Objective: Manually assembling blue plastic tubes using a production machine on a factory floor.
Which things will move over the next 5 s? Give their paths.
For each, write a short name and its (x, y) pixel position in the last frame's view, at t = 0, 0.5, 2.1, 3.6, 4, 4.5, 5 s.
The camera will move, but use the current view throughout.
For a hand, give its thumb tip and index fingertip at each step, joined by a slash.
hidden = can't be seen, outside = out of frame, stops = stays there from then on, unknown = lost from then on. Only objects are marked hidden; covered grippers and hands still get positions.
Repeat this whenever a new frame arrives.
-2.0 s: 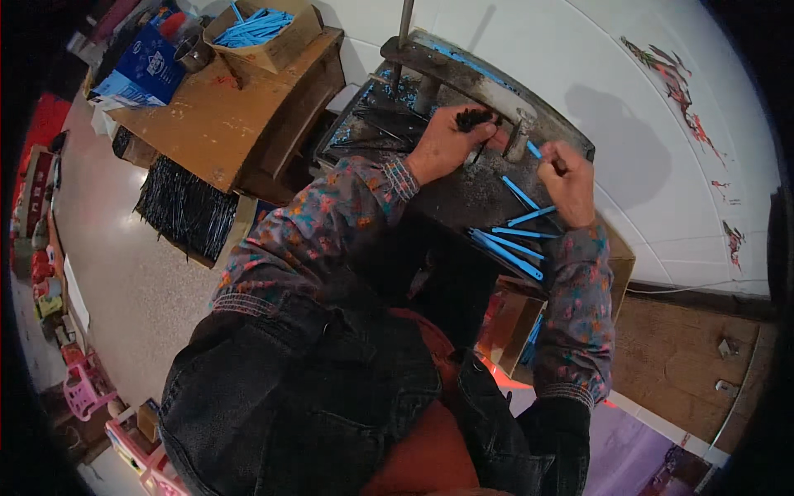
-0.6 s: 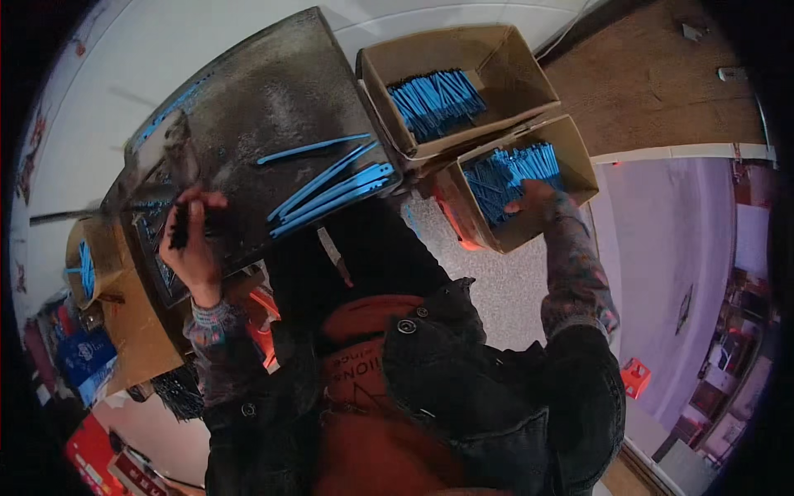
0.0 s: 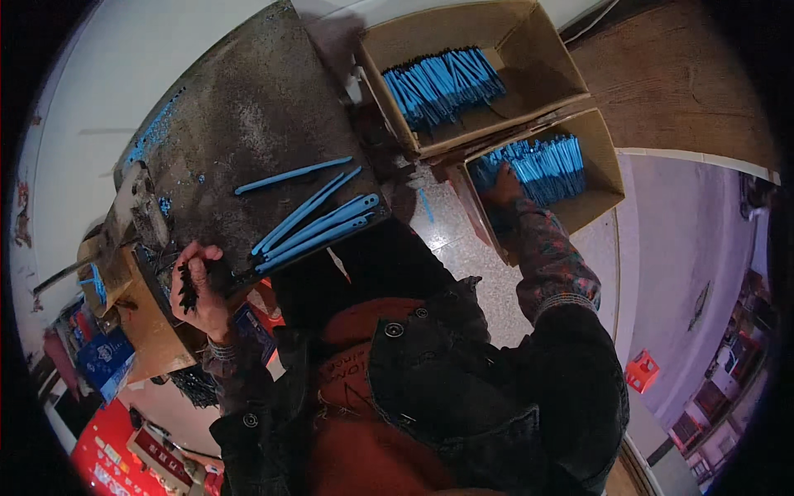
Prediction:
bundle of thin black sticks: (190, 285) (178, 273) (161, 205) (164, 203) (167, 196) (169, 209) (165, 201)
bunch of blue plastic tubes: (546, 164) (561, 163) (108, 266) stops
blue plastic tube: hidden hidden (143, 312) (132, 311) (169, 355) stops
blue plastic tube: hidden hidden hidden hidden hidden (266, 124) (221, 172)
left hand: (194, 260)/(195, 242) (183, 251)/(186, 232) (169, 194)/(174, 191) (174, 191)/(177, 185) (178, 189)/(179, 180) (177, 197)/(177, 185) (176, 188)/(176, 180)
right hand: (485, 191)/(504, 167) (538, 176)/(550, 155) (226, 162)/(226, 153) (221, 161)/(220, 157) (221, 152)/(221, 149) (292, 122)/(271, 122) (218, 160)/(207, 155)

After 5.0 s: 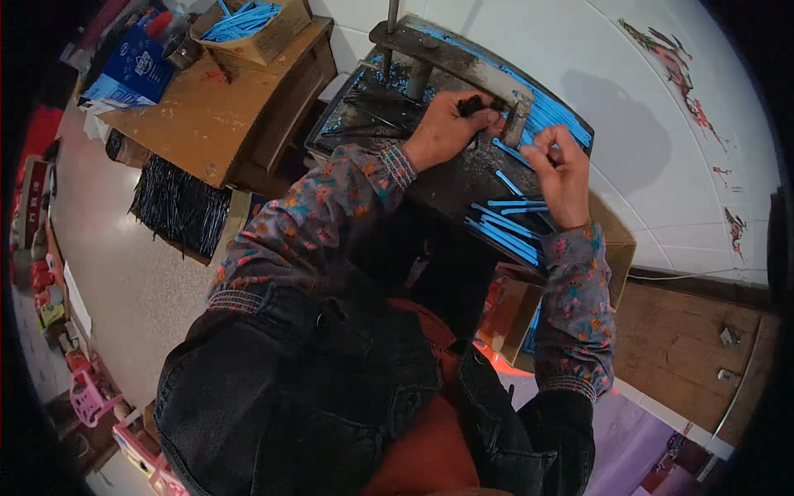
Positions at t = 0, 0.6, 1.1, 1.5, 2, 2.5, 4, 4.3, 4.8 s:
blue plastic tube: (519, 156) (525, 151) (516, 153) (509, 198) hidden hidden hidden hidden hidden
blue plastic tube: hidden hidden hidden (530, 170) (521, 158) (526, 156) (524, 222) stops
right hand: (529, 153)/(530, 143) (523, 139)/(523, 141) (527, 165)/(522, 154) (531, 212)/(526, 204) (533, 167)/(532, 160) (524, 147)/(524, 143) (555, 168)/(559, 150) (528, 154)/(526, 140) (522, 142)/(515, 144)

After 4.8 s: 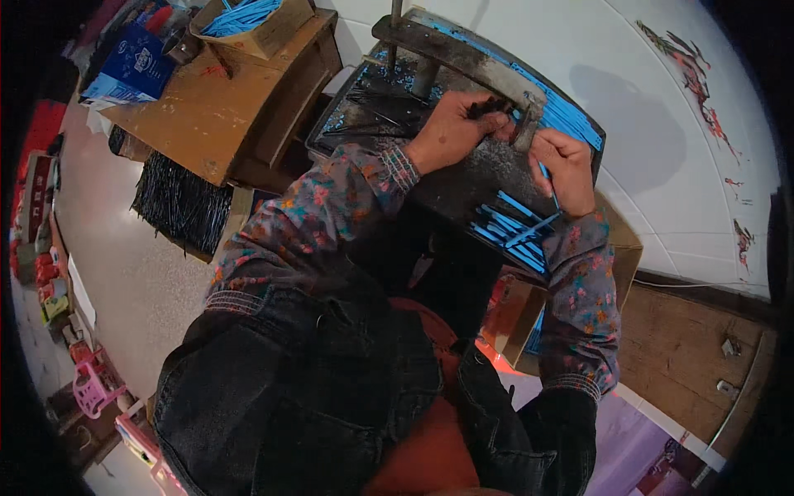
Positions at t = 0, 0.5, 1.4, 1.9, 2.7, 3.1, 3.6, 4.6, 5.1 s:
blue plastic tube: (545, 171) (543, 149) (521, 185) hidden hidden hidden hidden hidden hidden
right hand: (533, 144)/(525, 146) (533, 146)/(531, 146) (529, 204)/(532, 196) (539, 163)/(541, 152) (542, 175)/(542, 172) (541, 160)/(542, 158) (538, 143)/(539, 143) (535, 143)/(534, 143) (542, 178)/(543, 177)

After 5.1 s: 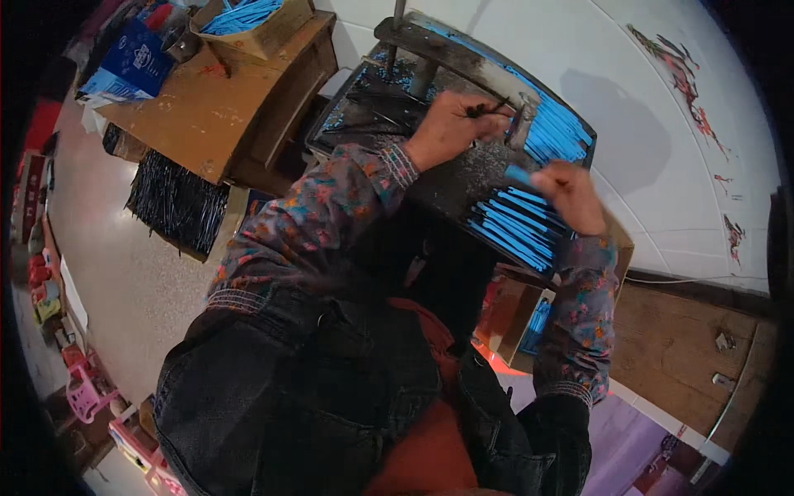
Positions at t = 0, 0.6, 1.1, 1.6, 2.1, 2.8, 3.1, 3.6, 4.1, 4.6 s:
right hand: (537, 178)/(539, 177) (529, 159)/(529, 154) (528, 147)/(528, 144) (531, 167)/(529, 159) (541, 163)/(542, 145) (513, 158)/(522, 157) (565, 152)/(562, 142) (547, 153)/(542, 146) (532, 148)/(529, 145) (536, 169)/(538, 162)

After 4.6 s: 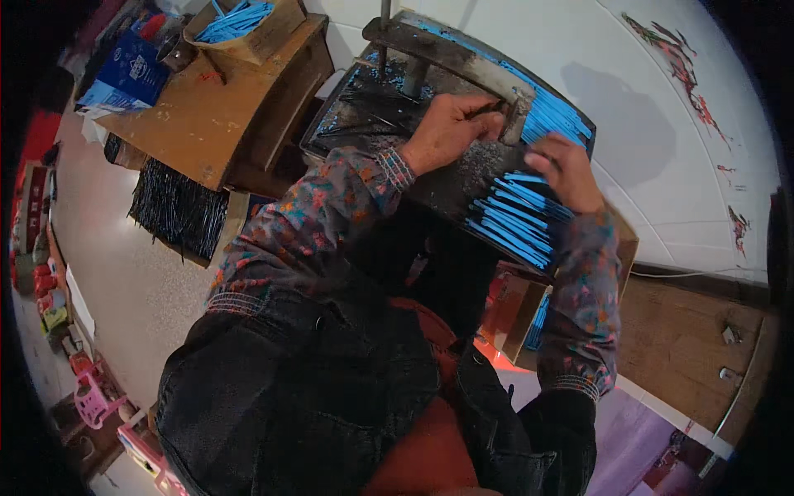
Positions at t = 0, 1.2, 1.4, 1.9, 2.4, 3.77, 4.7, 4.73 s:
bundle of thin black sticks: (372, 109) (372, 109) (372, 109) (372, 109) (372, 109) (374, 142) (458, 95) (462, 95)
left hand: (494, 122)/(498, 126) (489, 116)/(495, 120) (494, 120)/(500, 123) (491, 118)/(497, 125) (496, 119)/(495, 132) (367, 160)/(379, 144) (467, 104)/(478, 107) (473, 104)/(485, 106)
right hand: (534, 165)/(536, 157) (545, 156)/(545, 151) (546, 190)/(548, 181) (542, 151)/(540, 140) (528, 140)/(526, 143) (531, 204)/(527, 192) (541, 153)/(541, 138) (543, 152)/(542, 137)

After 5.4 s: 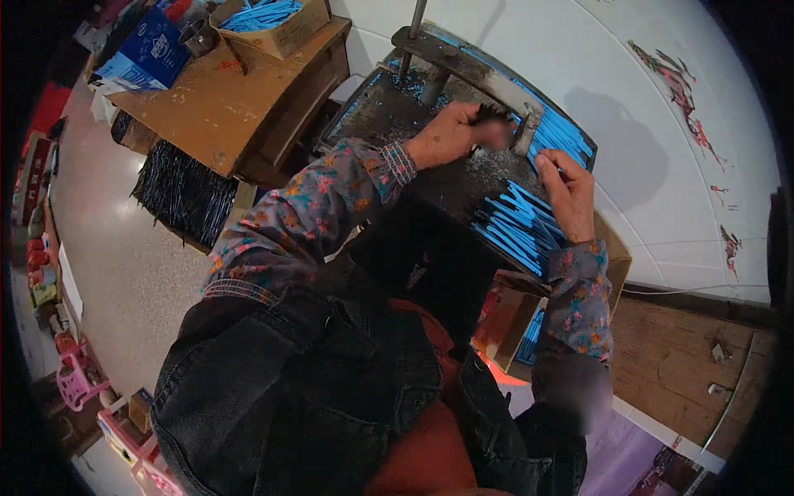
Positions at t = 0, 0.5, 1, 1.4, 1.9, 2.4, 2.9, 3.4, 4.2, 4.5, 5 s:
right hand: (541, 163)/(537, 159) (533, 149)/(526, 149) (542, 173)/(541, 172) (540, 174)/(544, 166) (535, 163)/(537, 159) (540, 159)/(539, 161) (541, 165)/(541, 161) (532, 149)/(528, 149) (537, 170)/(538, 155) (536, 161)/(539, 151) (534, 152)/(532, 150)

